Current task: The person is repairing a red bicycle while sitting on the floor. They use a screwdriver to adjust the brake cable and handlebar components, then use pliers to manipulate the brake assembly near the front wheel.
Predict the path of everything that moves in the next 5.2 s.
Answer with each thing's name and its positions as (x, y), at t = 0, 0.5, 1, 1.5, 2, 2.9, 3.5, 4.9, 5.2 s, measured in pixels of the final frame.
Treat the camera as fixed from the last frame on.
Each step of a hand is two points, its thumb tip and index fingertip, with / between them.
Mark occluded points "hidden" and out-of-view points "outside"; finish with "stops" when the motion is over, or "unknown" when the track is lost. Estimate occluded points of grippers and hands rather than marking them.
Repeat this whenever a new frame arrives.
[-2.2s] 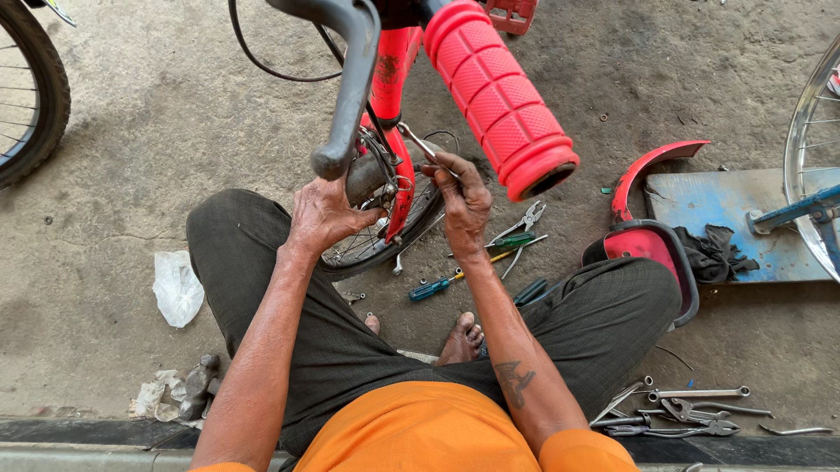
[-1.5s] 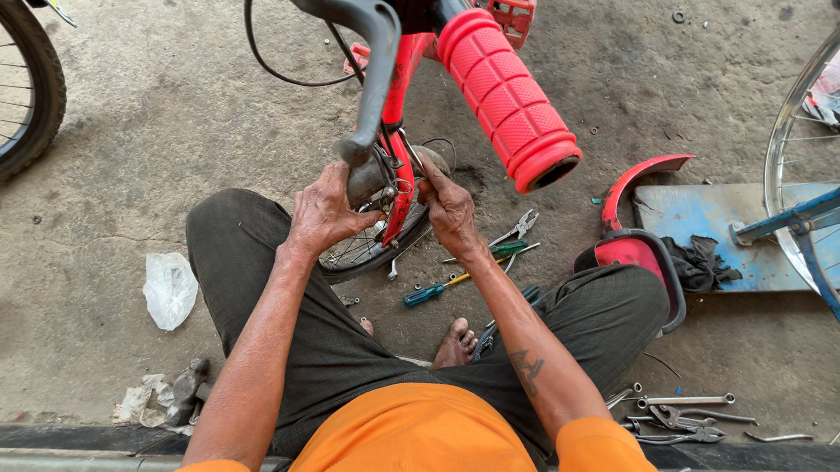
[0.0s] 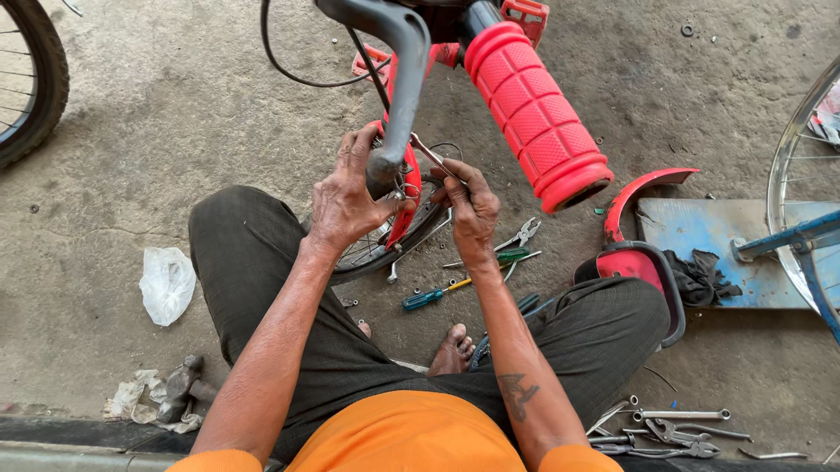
red bicycle: (398, 92) (403, 87) (407, 85) (411, 82) (427, 85) stops
small steel wrench: (432, 157) (425, 171) (431, 157) (459, 86) (451, 159) (448, 178) (449, 133) (459, 149) (445, 161)
left hand: (414, 210)/(372, 125) (404, 221)/(372, 127) (402, 213)/(367, 129) (402, 216)/(369, 131) (389, 148)/(383, 127) (391, 154)/(403, 113) (398, 163)/(401, 122) (421, 94)/(433, 126) (423, 108)/(431, 133)
right hand: (448, 180)/(446, 164) (425, 196)/(426, 161) (446, 175)/(443, 163) (471, 88)/(463, 82) (471, 171)/(467, 158) (447, 200)/(441, 170) (466, 117)/(461, 112) (491, 151)/(490, 150) (459, 195)/(456, 174)

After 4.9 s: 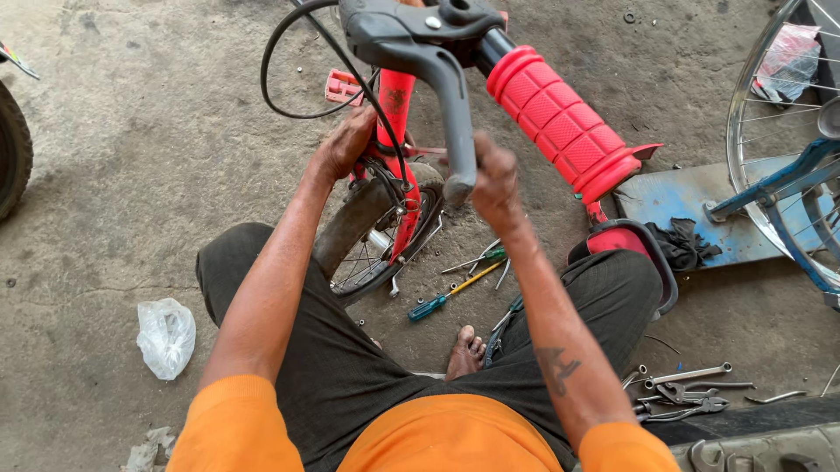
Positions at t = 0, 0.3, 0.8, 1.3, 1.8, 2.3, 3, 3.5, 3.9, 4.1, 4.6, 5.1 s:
red bicycle: (395, 102) (392, 100) (399, 96) (400, 98) (399, 100) (391, 112) (386, 138) (448, 131) (362, 83) (372, 95) (349, 110) (260, 121)
small steel wrench: (429, 151) (418, 165) (423, 149) (417, 180) (435, 157) (439, 144) (566, 92) hidden hidden hidden hidden (320, 162)
left hand: (383, 106)/(401, 133) (388, 118)/(401, 140) (384, 136)/(394, 113) (384, 138)/(392, 119) (384, 108)/(410, 135) (380, 147)/(392, 111) (354, 183)/(349, 176) (374, 251)/(353, 226) (333, 231)/(328, 195) (296, 213)/(285, 174) (336, 214)/(304, 189) (302, 196)/(255, 162)
right hand: (459, 147)/(459, 147) (438, 194)/(431, 175) (439, 149)/(438, 127) (424, 196)/(417, 181) (464, 172)/(463, 167) (444, 136)/(440, 134) (565, 134)/(566, 111) (647, 51)/(613, 39) unknown

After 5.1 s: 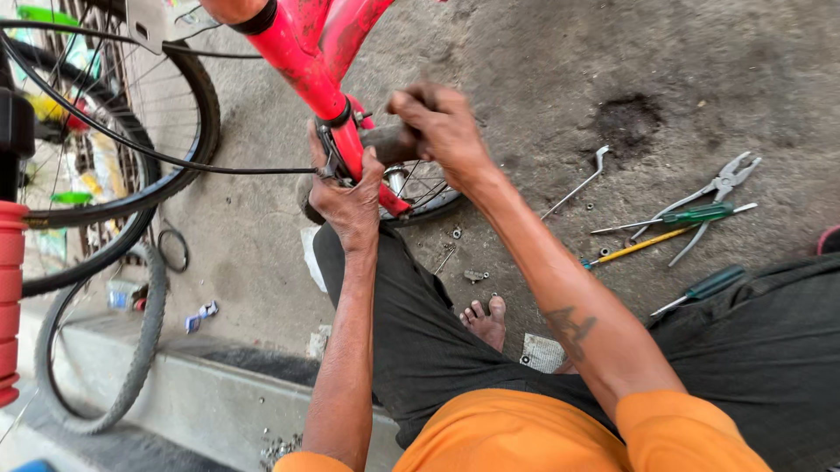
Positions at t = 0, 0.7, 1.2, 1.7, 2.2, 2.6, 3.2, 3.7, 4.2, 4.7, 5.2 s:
red bicycle: (302, 68) (327, 79) (331, 79) (334, 72) (337, 63) (339, 62) (335, 58) (334, 55) (334, 52) (327, 43) (328, 36)
small steel wrench: (374, 113) (396, 85) (392, 119) (352, 131) (336, 125) (333, 146) (337, 140) (383, 126) (358, 101) (612, 237) (612, 237)
left hand: (372, 151)/(310, 123) (378, 158)/(319, 125) (383, 156)/(315, 126) (376, 150)/(309, 123) (378, 145)/(314, 112) (381, 145)/(311, 110) (375, 142)/(312, 105) (368, 141)/(306, 102) (361, 144)/(306, 95) (359, 140)/(297, 92) (362, 138)/(297, 91)
right hand: (396, 93)/(401, 112) (374, 114)/(381, 126) (421, 134)/(413, 108) (407, 117)/(395, 105) (397, 88)/(384, 84) (390, 161)/(377, 130) (404, 168)/(382, 121) (426, 133)/(421, 113) (440, 47)/(441, 56) (462, 118)/(464, 108) (381, 101)/(377, 92)

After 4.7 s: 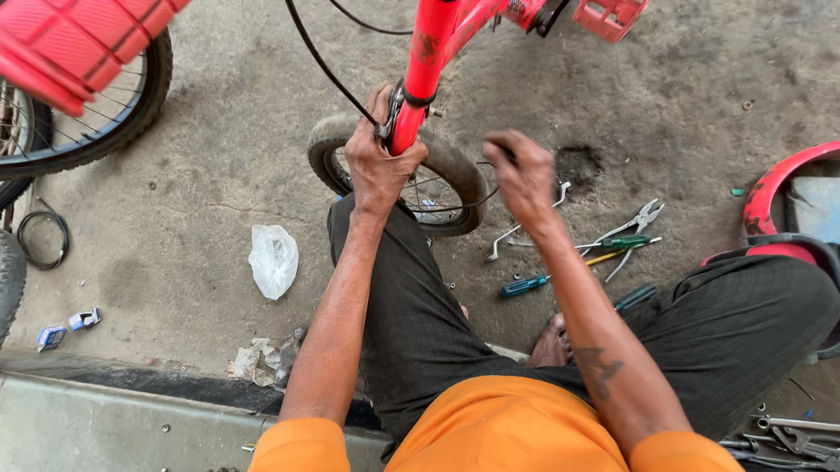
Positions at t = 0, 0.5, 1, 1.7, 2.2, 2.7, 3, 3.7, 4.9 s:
red bicycle: (428, 55) (429, 51) (430, 50) (430, 51) (433, 50) (434, 40) (435, 39) (455, 48) (451, 30)
left hand: (413, 139)/(387, 82) (415, 139)/(384, 83) (413, 138)/(382, 83) (416, 136)/(380, 85) (417, 139)/(384, 86) (418, 137)/(383, 83) (421, 133)/(386, 81) (446, 135)/(413, 83) (433, 130)/(399, 75)
right hand: (492, 146)/(489, 142) (444, 114)/(440, 107) (444, 111)/(442, 105) (442, 114)/(441, 105) (447, 114)/(446, 110) (447, 110)/(446, 103) (456, 106)/(451, 104) (468, 100)/(462, 95) (447, 98)/(451, 88)

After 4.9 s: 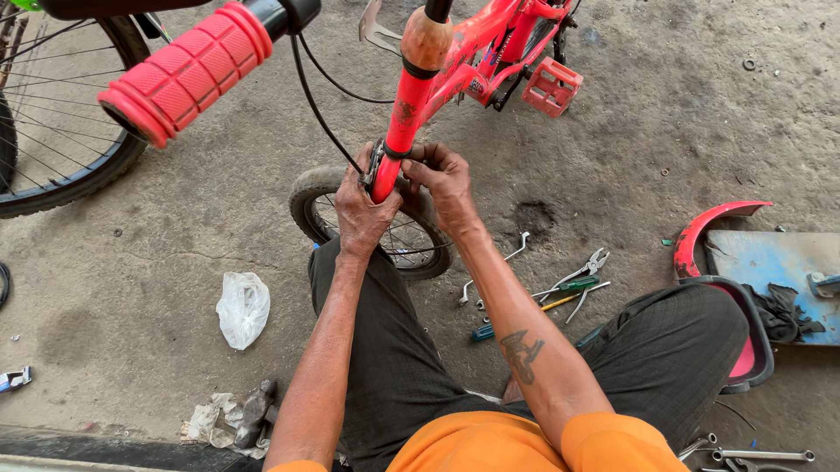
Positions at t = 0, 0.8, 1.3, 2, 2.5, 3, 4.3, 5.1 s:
red bicycle: (409, 111) (404, 112) (393, 121) (378, 133) (360, 122) (359, 130) (381, 156) (405, 152)
green-handled screwdriver: (571, 286) (571, 286) (571, 286) (571, 286) (571, 286) (571, 286) (470, 255) (417, 202)
left hand: (393, 189)/(366, 142) (383, 189)/(366, 145) (372, 165)/(366, 149) (362, 158)/(363, 149) (360, 158)/(358, 152) (357, 161)/(355, 157) (365, 157)/(364, 141) (374, 160)/(386, 142)
right hand: (406, 163)/(409, 155) (405, 170)/(407, 159) (408, 167)/(401, 161) (414, 179)/(408, 170) (401, 184)/(408, 162) (389, 187)/(399, 166) (467, 266)/(456, 262) (417, 190)/(393, 188)

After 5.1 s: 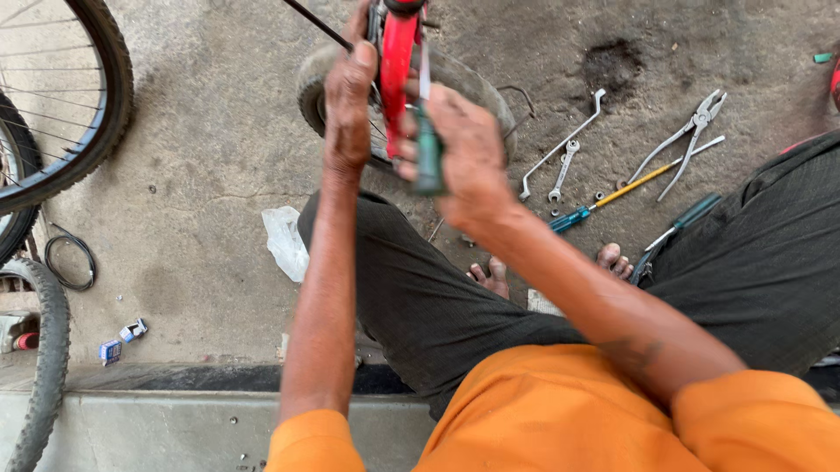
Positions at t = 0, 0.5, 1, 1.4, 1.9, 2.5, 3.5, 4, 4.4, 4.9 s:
red bicycle: (402, 16) outside outside outside outside outside outside stops
green-handled screwdriver: (427, 128) (460, 66) (448, 52) (451, 44) (447, 39) (447, 23) (446, 41) stops
left hand: (355, 53)/(370, 4) (344, 47)/outside (339, 48)/outside (346, 48)/outside (344, 49)/outside (340, 50)/outside (336, 34)/outside (338, 32)/outside (338, 29)/outside (349, 28)/outside
right hand: (432, 84)/(400, 83) (428, 14)/outside (408, 6)/outside (409, 10)/outside (417, 10)/outside (404, 18)/(402, 3) outside outside outside outside

